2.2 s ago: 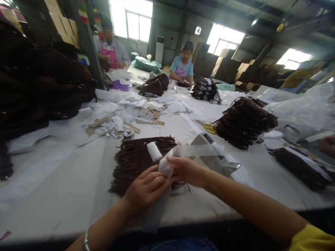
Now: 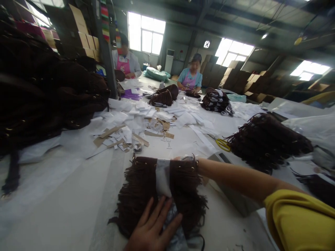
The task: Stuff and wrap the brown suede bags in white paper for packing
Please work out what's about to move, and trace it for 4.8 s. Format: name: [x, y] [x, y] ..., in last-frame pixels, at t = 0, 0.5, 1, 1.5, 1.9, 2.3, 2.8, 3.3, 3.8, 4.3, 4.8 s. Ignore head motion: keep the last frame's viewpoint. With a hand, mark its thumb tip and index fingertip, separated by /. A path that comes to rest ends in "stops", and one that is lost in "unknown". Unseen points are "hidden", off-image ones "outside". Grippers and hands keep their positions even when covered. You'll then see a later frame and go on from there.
brown fringed suede bag: [161, 197] [164, 199] [158, 188] [163, 184] [166, 181] [164, 179] [163, 179] [163, 182] [161, 182] [163, 179] [163, 179]
white paper strip: [164, 187] [159, 183] [166, 186] [174, 192] [175, 182] [174, 181] [172, 179] [171, 180] [170, 182] [171, 182] [174, 186]
left hand: [170, 232]/[182, 218] [163, 231]/[180, 219] [159, 204]/[173, 185] [154, 215]/[176, 192] [170, 213]/[183, 190] [169, 211]/[184, 200] [165, 214]/[178, 208] [171, 226]/[180, 214] [170, 228]/[179, 214] [169, 229]/[180, 215] [168, 226]/[182, 215]

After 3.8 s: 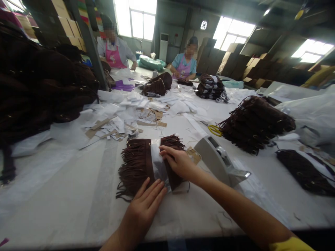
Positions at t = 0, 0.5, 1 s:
right hand: [167, 155]/[158, 148] [181, 207]/[172, 196] outside

